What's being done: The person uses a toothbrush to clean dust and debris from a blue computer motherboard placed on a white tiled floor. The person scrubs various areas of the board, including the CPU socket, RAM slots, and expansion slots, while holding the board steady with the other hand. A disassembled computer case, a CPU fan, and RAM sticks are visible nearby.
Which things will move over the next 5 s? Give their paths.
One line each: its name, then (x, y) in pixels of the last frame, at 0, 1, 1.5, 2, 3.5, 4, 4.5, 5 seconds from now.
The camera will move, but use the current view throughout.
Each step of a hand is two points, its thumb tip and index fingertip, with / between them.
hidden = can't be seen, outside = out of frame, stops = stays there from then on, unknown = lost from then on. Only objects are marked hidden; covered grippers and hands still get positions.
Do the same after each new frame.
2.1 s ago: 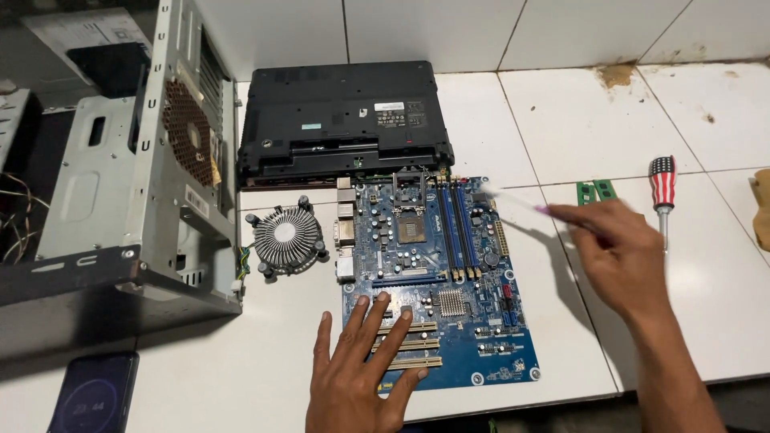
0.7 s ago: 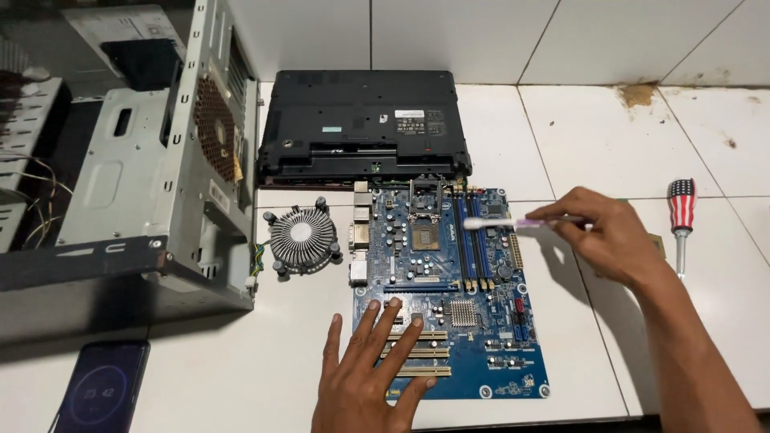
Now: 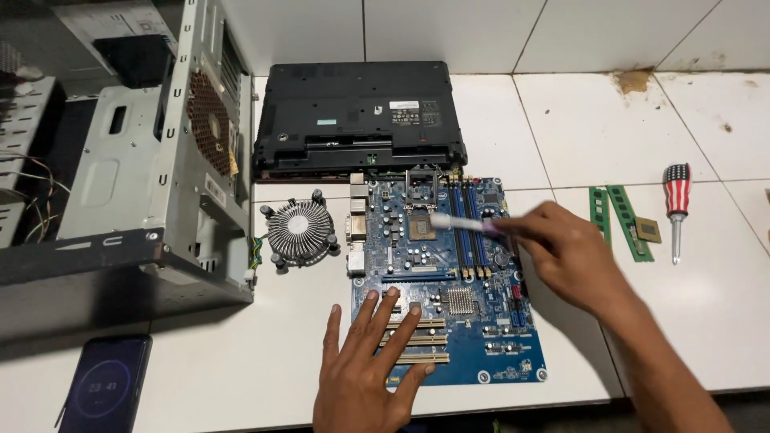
white and purple toothbrush: (486, 226) (435, 247) (384, 282) (374, 290) (495, 287) (502, 346) (466, 330) (465, 363)
left hand: (432, 362)/(418, 306) (429, 364)/(415, 308) (404, 375)/(401, 313) (403, 359)/(387, 304) (432, 366)/(413, 309) (432, 366)/(397, 302) stops
right hand: (520, 243)/(494, 225) (469, 257)/(441, 239) (386, 319)/(385, 283) (377, 317)/(374, 287) (537, 315)/(513, 284) (541, 392)/(516, 346) (458, 378)/(469, 342) (461, 419)/(466, 376)

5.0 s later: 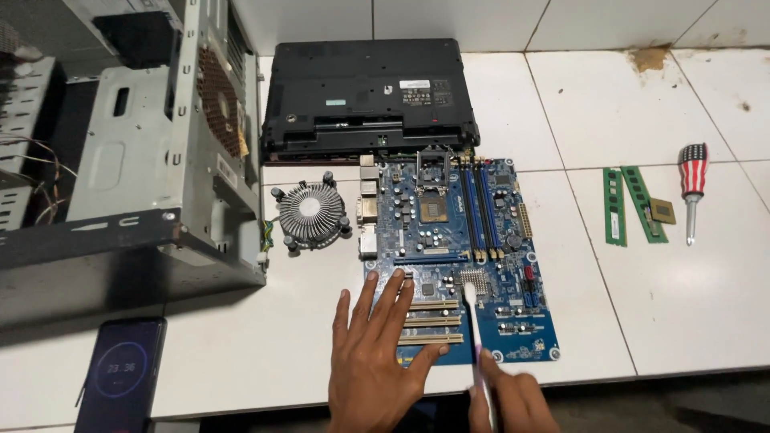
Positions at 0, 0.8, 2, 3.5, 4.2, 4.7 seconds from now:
white and purple toothbrush: (476, 342) (503, 337) (522, 307) (519, 300) (429, 352) (434, 339)
left hand: (448, 342)/(412, 284) (447, 344)/(411, 283) (446, 343)/(410, 285) (446, 343)/(410, 285) (435, 342)/(387, 276) (424, 363)/(387, 295)
right hand: (473, 395)/(477, 354) (505, 371)/(506, 329) (565, 346)/(537, 298) (564, 318)/(533, 287) (458, 393)/(445, 353) (442, 392)/(434, 342)

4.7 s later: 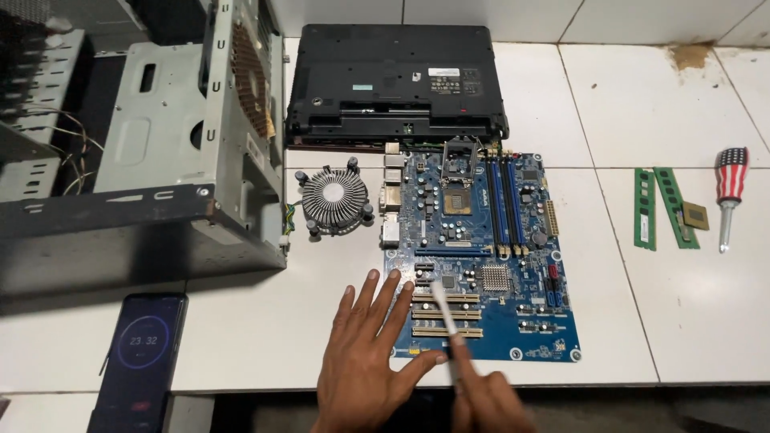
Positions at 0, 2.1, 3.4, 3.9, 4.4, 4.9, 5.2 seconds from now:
white and purple toothbrush: (452, 332) (491, 378) (563, 355) (576, 309) (610, 296) (618, 302) (622, 308)
left hand: (443, 355)/(410, 284) (450, 355)/(415, 288) (540, 334)/(534, 298) stops
right hand: (457, 385)/(452, 336) (497, 415)/(490, 365) (581, 404)/(564, 366) (606, 367)/(587, 314) (655, 318)/(615, 290) (654, 307)/(616, 285) (659, 313)/(620, 298)

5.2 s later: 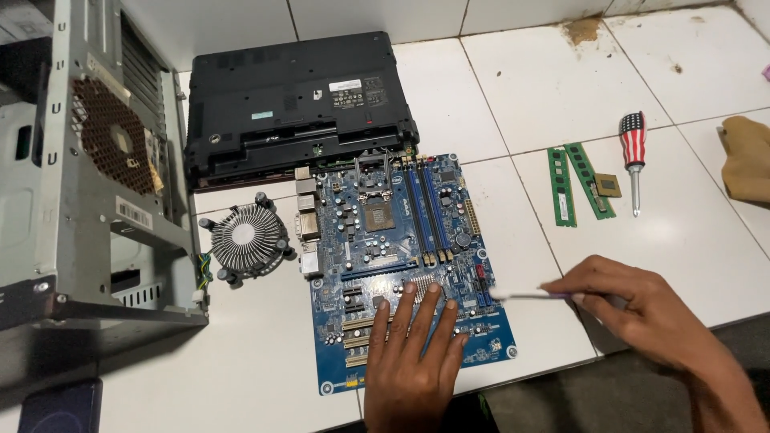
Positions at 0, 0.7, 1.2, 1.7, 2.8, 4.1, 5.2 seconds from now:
white and purple toothbrush: (549, 296) (514, 254) (524, 233) (525, 225) (541, 297) (483, 145) (522, 351)
blue computer motherboard: (404, 266) (404, 266) (404, 266) (404, 266) (422, 283) (438, 253) (436, 262)
left hand: (470, 339)/(455, 304) (469, 338)/(455, 305) (468, 338)/(456, 305) (469, 338)/(456, 305) (336, 293)/(320, 270) (468, 346)/(455, 330) (396, 374)/(392, 346)
right hand: (582, 294)/(545, 286) (553, 277)/(514, 251) (560, 247)/(526, 228) (558, 215)/(523, 210) (531, 324)/(523, 306) (489, 159)/(479, 140) (553, 363)/(532, 331)

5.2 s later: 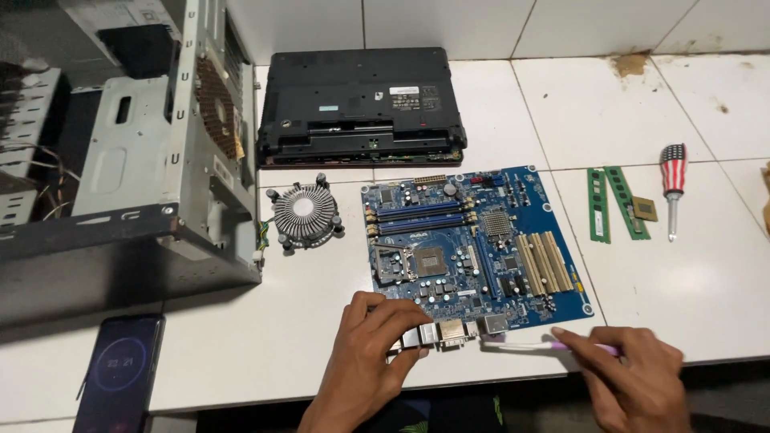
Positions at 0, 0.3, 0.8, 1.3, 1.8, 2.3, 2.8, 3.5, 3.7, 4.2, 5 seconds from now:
white and purple toothbrush: (547, 346) (545, 343) (488, 355) (442, 358) (442, 357) (465, 357) (435, 378) (436, 301) (448, 302) (510, 286) (480, 282)
blue computer motherboard: (474, 253) (475, 248) (473, 256) (472, 263) (468, 263) (471, 263) (469, 262) (460, 255) (453, 253) (464, 244) (473, 248)
left hand: (429, 346)/(428, 319) (429, 347)/(428, 320) (413, 354)/(426, 292) (384, 367)/(420, 311) (377, 375)/(416, 317) (378, 373)/(415, 316) (385, 360)/(398, 305) (400, 351)/(376, 315) (392, 351)/(382, 332) (403, 358)/(386, 329) (401, 345)/(389, 328)
right hand: (577, 362)/(560, 327) (569, 358)/(557, 330) (508, 370)/(510, 346) (469, 380)/(468, 353) (475, 383)/(463, 354) (486, 379)/(479, 349) (444, 423)/(434, 376) (469, 304)/(449, 290) (481, 302)/(460, 292) (540, 287)/(522, 279) (509, 277)/(488, 273)

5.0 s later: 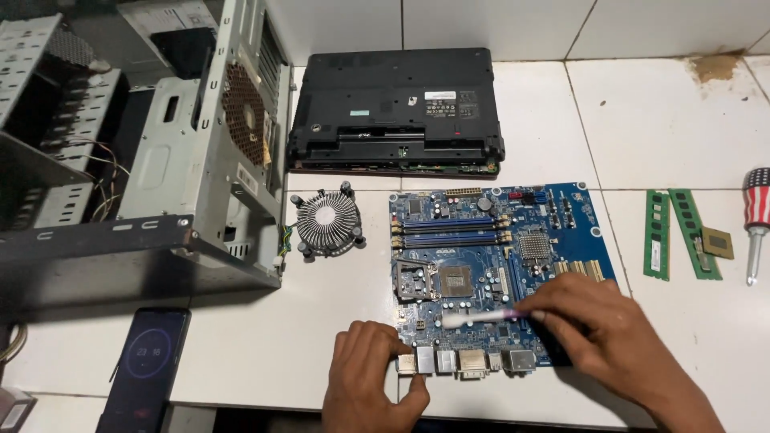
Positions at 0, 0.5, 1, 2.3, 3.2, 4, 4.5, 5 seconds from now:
white and purple toothbrush: (505, 314) (514, 272) (518, 289) (589, 278) (619, 349) (573, 395) (598, 408) (626, 400)
right hand: (538, 312)/(515, 305) (544, 287)/(524, 277) (556, 291)/(533, 281) (619, 295)/(598, 280) (661, 362)/(634, 351) outside/(593, 397) outside/(612, 424) outside/(635, 399)

